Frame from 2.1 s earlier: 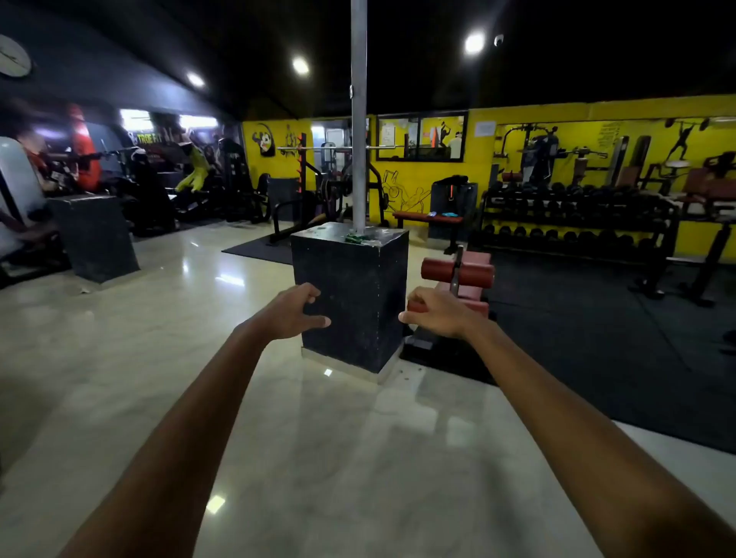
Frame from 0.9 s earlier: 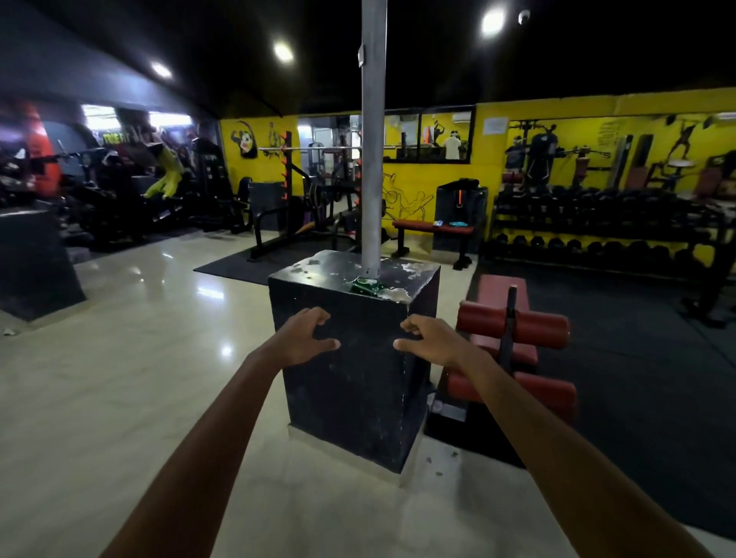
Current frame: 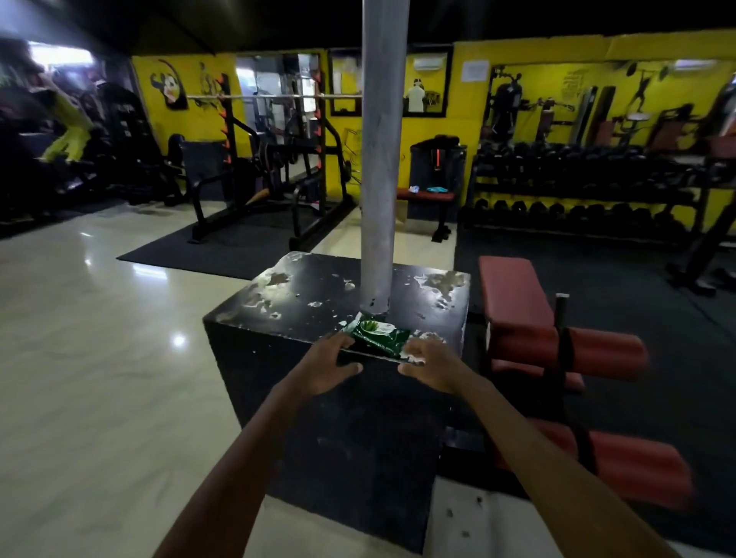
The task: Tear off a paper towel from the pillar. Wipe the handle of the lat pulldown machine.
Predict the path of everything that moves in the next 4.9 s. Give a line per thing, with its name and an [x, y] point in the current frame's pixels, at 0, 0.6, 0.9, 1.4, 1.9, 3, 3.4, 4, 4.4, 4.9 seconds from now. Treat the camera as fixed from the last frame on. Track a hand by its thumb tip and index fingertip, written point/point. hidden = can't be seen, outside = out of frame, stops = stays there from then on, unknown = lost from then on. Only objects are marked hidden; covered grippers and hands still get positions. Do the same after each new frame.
white paper wipe: hidden hidden hidden [381, 326] [389, 314] [455, 302] [620, 372] hidden hidden hidden
green wipes packet: [376, 335] [371, 330] [376, 335] [378, 339] [381, 330] [359, 319] [369, 325] hidden hidden hidden
left hand: [361, 366]/[352, 342] [392, 329]/[389, 322] [366, 317]/[360, 323] [358, 324]/[355, 327] [360, 322]/[358, 324] [415, 318]/[409, 316] [558, 342]/[558, 327] unknown
right hand: [398, 371]/[405, 355] [399, 336]/[399, 327] [390, 331]/[390, 326] [390, 319]/[388, 322] [402, 301]/[403, 304] [482, 276]/[489, 278] [697, 348]/[711, 355] unknown

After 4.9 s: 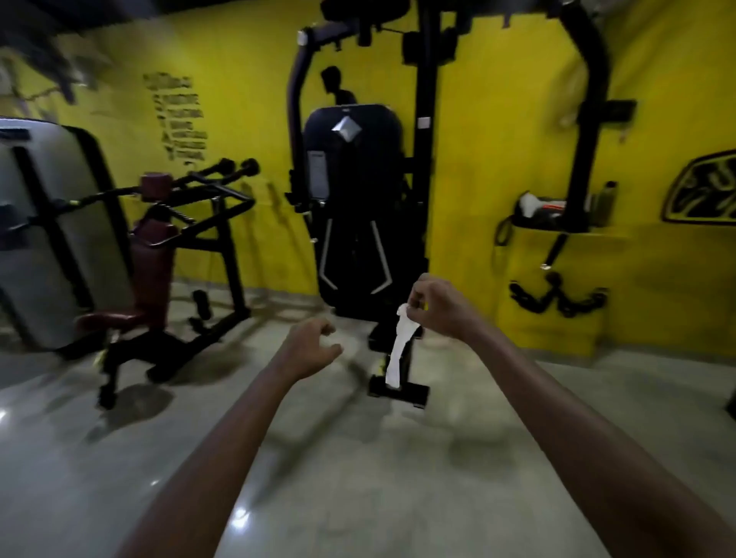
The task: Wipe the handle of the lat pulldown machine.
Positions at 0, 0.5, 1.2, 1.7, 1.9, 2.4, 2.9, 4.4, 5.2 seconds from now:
white paper wipe: [400, 344] [509, 305] [527, 259] [525, 243] [527, 236] [524, 232] [522, 221] [522, 215] [525, 212]
left hand: [341, 344]/[330, 327] [461, 292]/[451, 282] [492, 249]/[484, 244] [507, 234]/[498, 230] [516, 229]/[507, 224] [506, 226]/[498, 222] [493, 218]/[492, 215] [519, 212]/[522, 211] [515, 215]/[519, 212]
right hand: [410, 309]/[418, 310] [518, 272]/[525, 273] [530, 238]/[535, 239] [529, 222]/[533, 223] [528, 217]/[533, 217] [525, 214]/[530, 215] [527, 207]/[532, 208] [518, 220]/[524, 221] [529, 216]/[525, 214]

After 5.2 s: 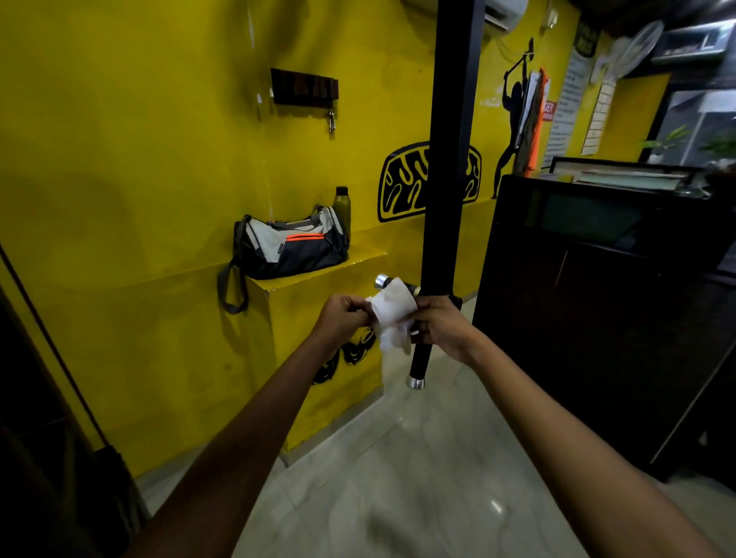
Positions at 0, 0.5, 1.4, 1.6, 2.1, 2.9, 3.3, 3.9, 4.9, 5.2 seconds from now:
white paper wipe: [392, 313] [390, 329] [378, 328] [380, 334] [383, 326] [404, 314] [425, 310] [420, 329] [419, 334] [418, 338]
left hand: [365, 321]/[380, 317] [369, 316]/[374, 297] [363, 321]/[370, 303] [364, 307]/[369, 297] [378, 322]/[384, 312] [396, 310]/[390, 315] [405, 291]/[414, 281] [407, 297]/[416, 280] [413, 306]/[415, 279] [412, 309]/[415, 278]
right hand: [408, 320]/[396, 319] [398, 320]/[386, 310] [384, 326]/[390, 298] [386, 322]/[390, 304] [390, 323]/[390, 313] [410, 305]/[414, 307] [425, 312]/[427, 310] [417, 342]/[419, 342] [418, 349]/[419, 342] [416, 352]/[420, 347]

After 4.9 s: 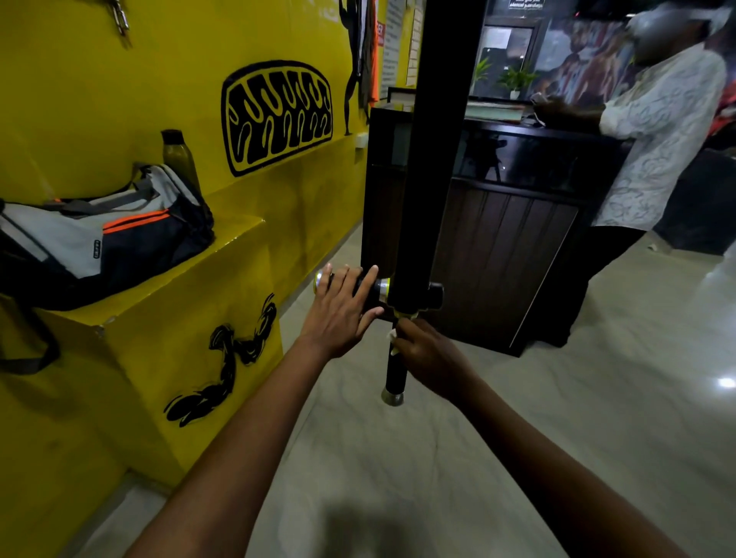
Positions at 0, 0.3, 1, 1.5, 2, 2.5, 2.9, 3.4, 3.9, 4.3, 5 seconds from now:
white paper wipe: [393, 339] [394, 345] [390, 364] [390, 355] [386, 393] [391, 340] [406, 330] [420, 334] [411, 375] [407, 374] [407, 332]
left hand: [379, 307]/[369, 267] [379, 311]/[370, 266] [380, 313]/[370, 267] [379, 314]/[369, 267] [379, 315]/[369, 268] [380, 315]/[369, 267] [379, 317]/[369, 267] [381, 314]/[369, 267] [382, 318]/[371, 266] [375, 309]/[370, 267] [364, 303]/[370, 268]
right hand: [397, 360]/[397, 351] [396, 364]/[401, 358] [401, 386]/[401, 376] [395, 363]/[395, 359] [394, 408]/[398, 405] [393, 346]/[401, 347] [408, 341]/[408, 330] [413, 333]/[414, 331] [409, 378]/[409, 378] [412, 362]/[410, 365] [404, 333]/[409, 317]

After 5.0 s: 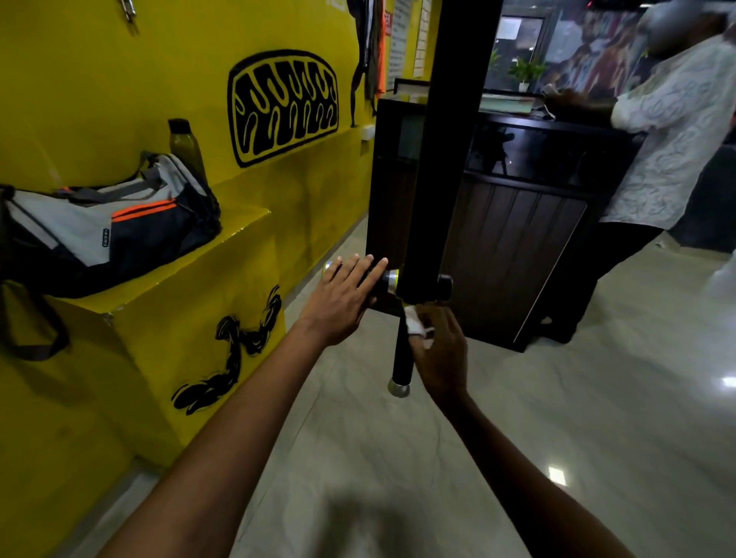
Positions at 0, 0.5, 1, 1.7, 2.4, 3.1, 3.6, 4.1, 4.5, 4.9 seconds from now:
white paper wipe: [415, 323] [388, 336] [405, 366] hidden hidden hidden [428, 327] [425, 324] [373, 269] [353, 268]
left hand: [372, 294]/[378, 259] [370, 289]/[379, 259] [374, 292]/[380, 258] [376, 295]/[386, 258] [376, 298]/[381, 259] [378, 298]/[381, 257] [380, 299]/[381, 258] [396, 235]/[425, 189] [413, 180]/[461, 144] [412, 177]/[458, 146]
right hand: [412, 324]/[417, 308] [401, 338]/[400, 332] [408, 382]/[408, 387] [409, 335]/[409, 333] [425, 319]/[417, 313] [419, 366]/[410, 368] [433, 330]/[424, 322] [422, 323]/[421, 315] [385, 285]/[387, 278] [364, 329]/[363, 303]

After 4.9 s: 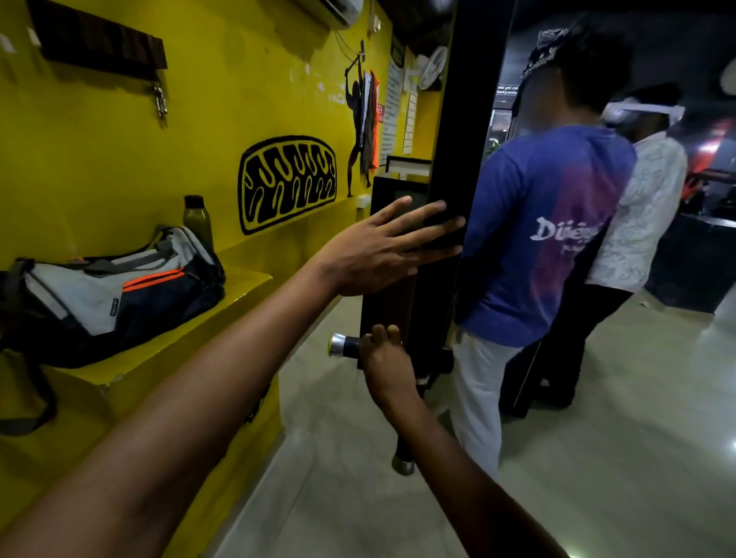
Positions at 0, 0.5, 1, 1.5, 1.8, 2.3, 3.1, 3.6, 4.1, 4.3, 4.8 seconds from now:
white paper wipe: [359, 341] [338, 339] [338, 341] [339, 344] hidden hidden hidden hidden hidden [397, 358] [718, 430]
left hand: [416, 263]/[455, 238] [416, 264]/[456, 239] [405, 272]/[452, 251] [405, 274]/[447, 251] [409, 274]/[451, 251] [408, 273]/[449, 249] [405, 272]/[449, 250] [408, 277]/[449, 251] [416, 293]/[447, 262] [441, 302]/[455, 283] [631, 399]/[620, 383]
right hand: [369, 402]/[368, 375] [351, 352]/[353, 365] [385, 341]/[393, 332] [352, 371]/[345, 365] [368, 356]/[362, 367] [382, 359]/[380, 342] [346, 321]/[345, 306] [374, 333]/[377, 330] [392, 347]/[392, 355] [417, 358]/[413, 356] outside

